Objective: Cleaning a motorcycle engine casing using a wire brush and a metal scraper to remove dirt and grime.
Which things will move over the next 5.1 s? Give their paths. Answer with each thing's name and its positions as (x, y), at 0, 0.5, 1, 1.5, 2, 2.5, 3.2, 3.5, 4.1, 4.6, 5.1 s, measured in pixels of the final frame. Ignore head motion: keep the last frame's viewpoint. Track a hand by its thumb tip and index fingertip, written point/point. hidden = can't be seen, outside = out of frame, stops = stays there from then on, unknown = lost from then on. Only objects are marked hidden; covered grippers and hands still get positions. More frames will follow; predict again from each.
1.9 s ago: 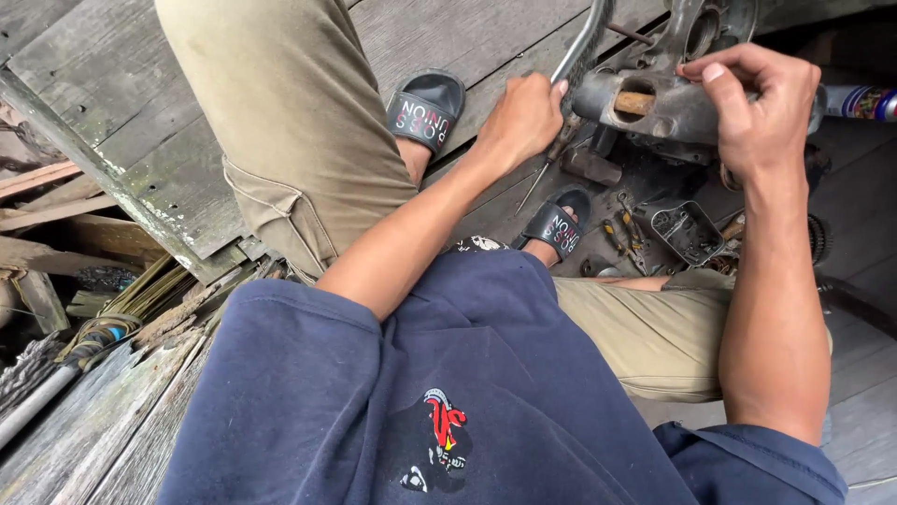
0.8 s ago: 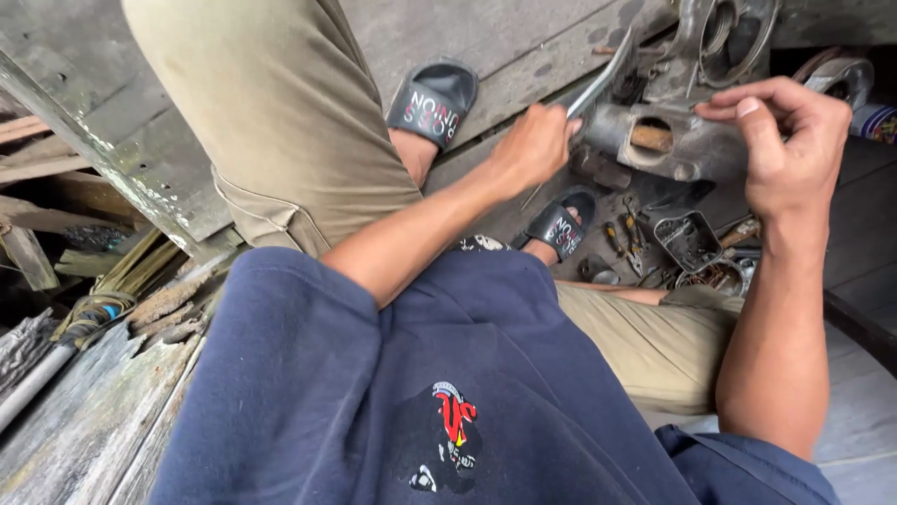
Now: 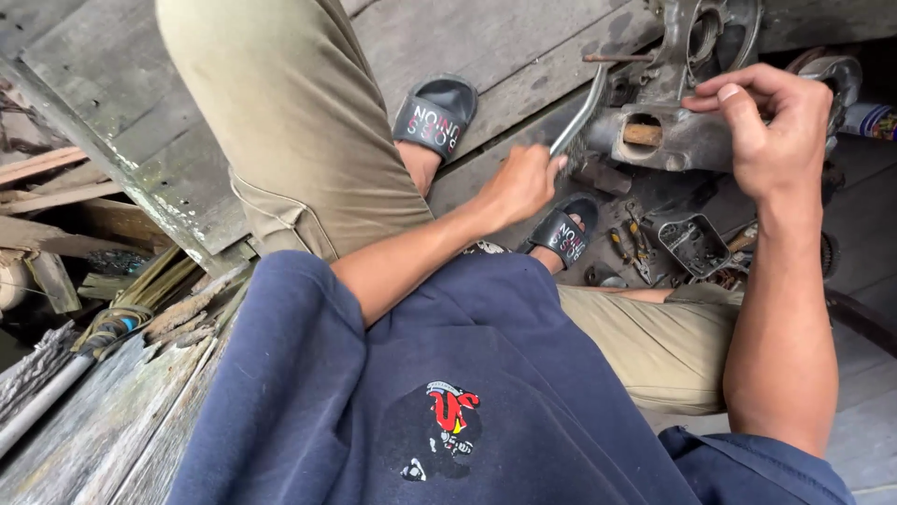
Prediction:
wire brush with red handle: (572, 130) (577, 127) (575, 126) (589, 97) (590, 79) (586, 96) (602, 72) (611, 74) (625, 78) (622, 84) (599, 131)
left hand: (559, 155)/(545, 176) (568, 154)/(553, 176) (567, 154)/(553, 177) (577, 131)/(565, 155) (582, 107)/(570, 127) (579, 124)/(567, 146) (595, 103)/(583, 125) (605, 104)/(595, 128) (616, 105)/(604, 134) (613, 111)/(598, 138) (586, 158)/(570, 180)
right hand: (727, 95)/(704, 95) (721, 101)/(698, 103) (719, 97)/(695, 102) (715, 88)/(693, 93) (720, 103)/(697, 104) (717, 110)/(690, 110) (732, 107)/(696, 106) (729, 107)/(694, 101) (728, 103)/(694, 100) (731, 97)/(696, 97) (739, 96)/(703, 101)

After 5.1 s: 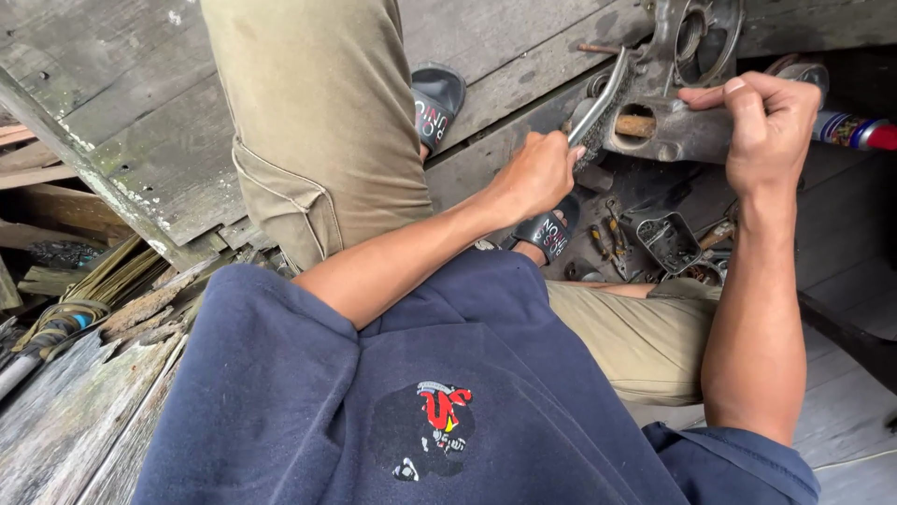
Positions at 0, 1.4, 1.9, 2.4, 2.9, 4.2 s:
wire brush with red handle: (590, 121) (558, 166) (574, 136) (633, 76) (653, 70) (583, 111)
grey metal motorcycle engine casing: (681, 118) (685, 122) (683, 114) (687, 115) (701, 115) (683, 110)
left hand: (577, 148)/(560, 170) (536, 190)/(524, 196) (557, 171)/(538, 191) (596, 108)/(586, 116) (617, 88)/(595, 93) (574, 139)/(560, 167)

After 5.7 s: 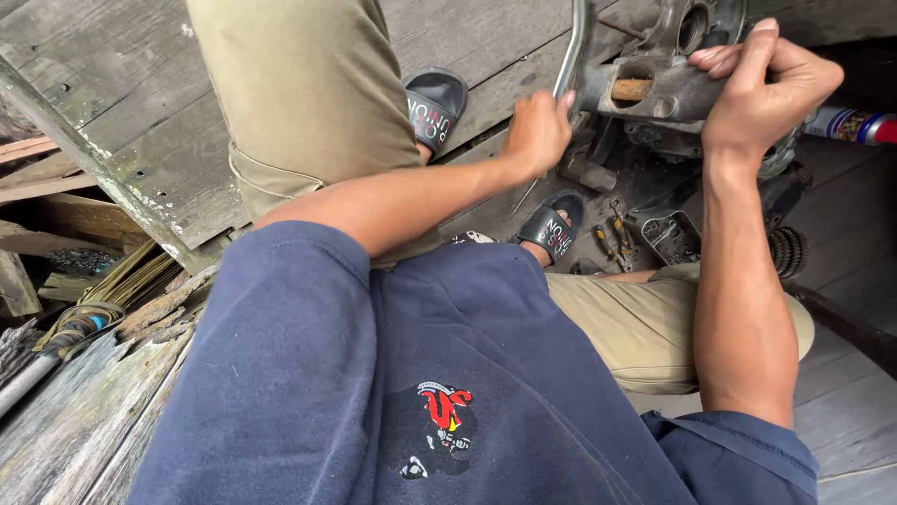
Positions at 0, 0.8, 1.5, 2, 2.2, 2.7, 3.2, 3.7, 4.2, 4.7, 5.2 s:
wire brush with red handle: (568, 70) (572, 103) (549, 100) (507, 77) (524, 72) (569, 63) (555, 53) (558, 107) (561, 66) (579, 84) (597, 92)
grey metal motorcycle engine casing: (680, 87) (682, 88) (675, 91) (682, 84) (686, 93) (724, 101) (701, 82) (700, 86) (677, 93) (685, 87) (705, 84)
left hand: (566, 104)/(558, 134) (568, 128)/(558, 153) (588, 92)/(551, 147) (530, 58)/(513, 118) (529, 34)/(527, 95) (568, 32)/(548, 92) (556, 81)/(546, 107) (556, 126)/(547, 148) (560, 102)/(554, 123) (570, 111)/(561, 137) (562, 119)/(549, 123)
right hand: (767, 25)/(716, 83) (763, 18)/(715, 73) (758, 15)/(715, 69) (758, 18)/(717, 70) (750, 22)/(719, 71) (760, 56)/(744, 42) (723, 60)/(742, 38) (723, 54)/(739, 45) (707, 67)/(724, 55) (709, 71)/(735, 27) (729, 89)/(758, 29)

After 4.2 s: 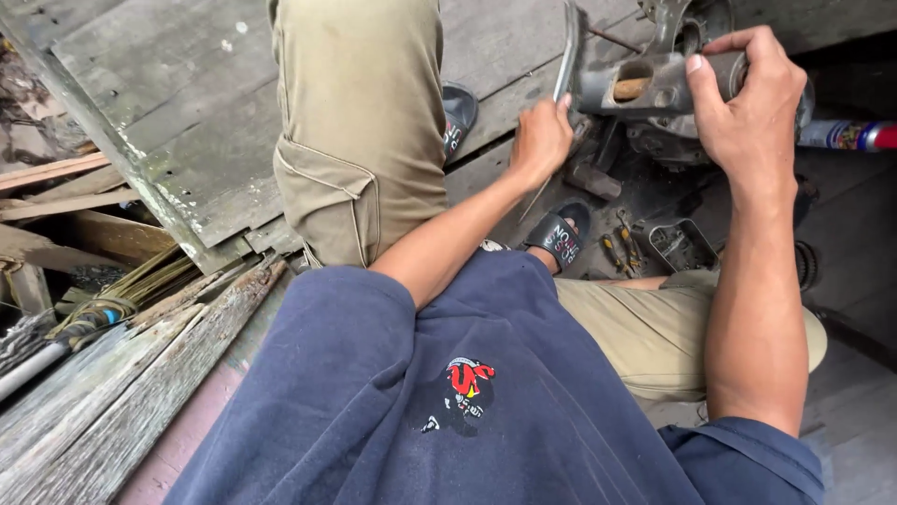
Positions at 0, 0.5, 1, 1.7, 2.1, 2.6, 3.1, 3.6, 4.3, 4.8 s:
wire brush with red handle: (565, 76) (582, 90) (599, 96) (595, 74) (592, 85) (623, 81) (633, 74) (632, 69) (618, 104) (653, 62)
grey metal motorcycle engine casing: (673, 90) (680, 82) (699, 80) (694, 92) (682, 98) (683, 100) (677, 97) (681, 88) (692, 90) (694, 90)
left hand: (564, 108)/(559, 130) (574, 114)/(565, 140) (566, 120)/(554, 125) (544, 90)/(538, 98) (551, 113)/(536, 116) (615, 89)/(592, 102) (628, 89)/(612, 102) (628, 94)/(610, 115) (604, 132)/(588, 148) (644, 83)/(625, 103)
right hand: (700, 65)/(714, 55) (702, 66)/(723, 27) (721, 84)/(744, 29) (720, 89)/(743, 76) (719, 87)/(747, 74) (726, 72)/(740, 68) (719, 69)/(732, 76) (722, 62)/(736, 76) (721, 86)/(736, 64) (722, 83)/(735, 72)

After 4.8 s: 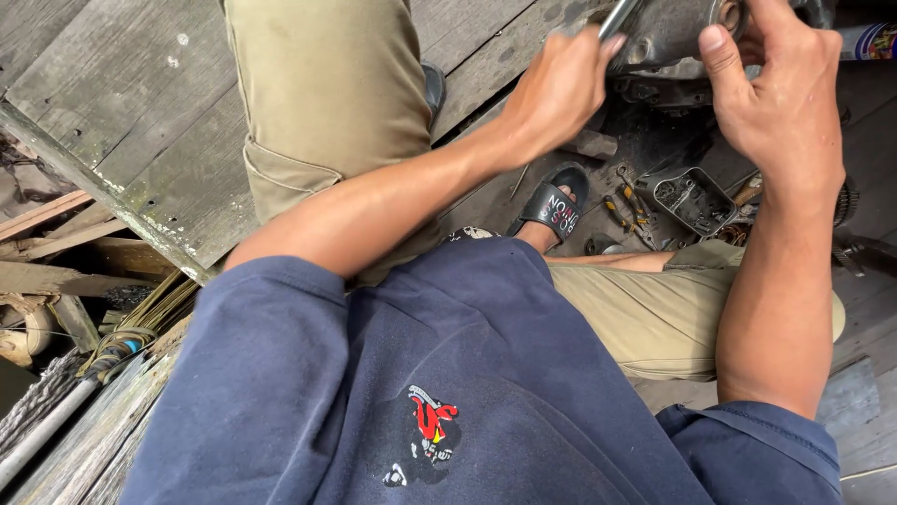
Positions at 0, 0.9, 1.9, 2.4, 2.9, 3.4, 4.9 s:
wire brush with red handle: (618, 17) (560, 121) (586, 43) (583, 42) (563, 54) (540, 56) hidden
grey metal motorcycle engine casing: (673, 45) (662, 56) (657, 51) (652, 54) (642, 78) hidden hidden
left hand: (610, 47)/(593, 72) (540, 162)/(528, 171) (580, 72)/(561, 93) (579, 68)/(561, 86) (564, 71)/(549, 78) (541, 75)/(541, 86) (535, 77)/(532, 93)
right hand: (707, 31)/(723, 13) (707, 49)/(722, 19) (700, 26)/(710, 29) (695, 26)/(712, 20) (704, 45)/(723, 65) (679, 198)/(710, 164) unknown

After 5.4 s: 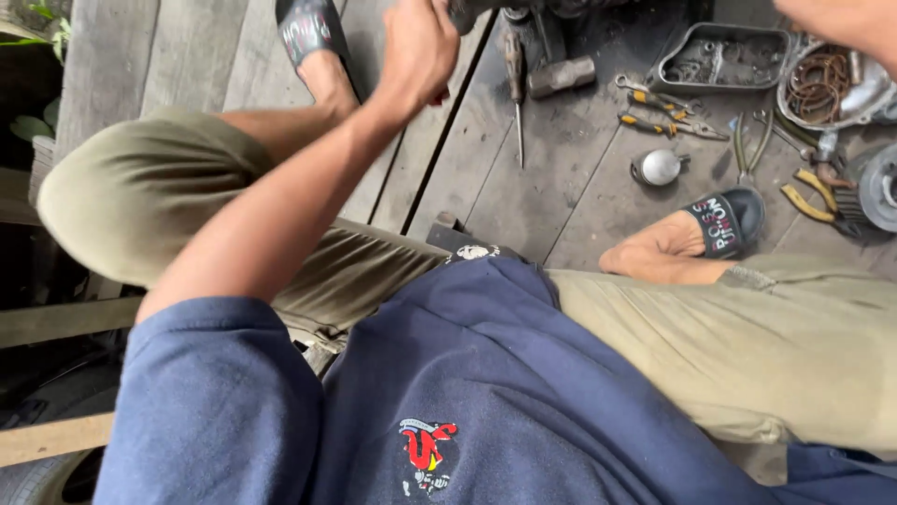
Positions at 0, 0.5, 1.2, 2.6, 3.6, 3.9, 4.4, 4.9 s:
wire brush with red handle: (451, 28) (455, 47) outside (509, 85) outside (599, 27) (461, 7) outside
grey metal motorcycle engine casing: (561, 6) outside outside outside stops
left hand: (440, 3)/(446, 17) (469, 75)/(479, 105) (483, 26)/(493, 65) (511, 124)/(512, 149) outside (574, 162)/(578, 178) (459, 4)/(453, 63) (443, 33)/(452, 47)

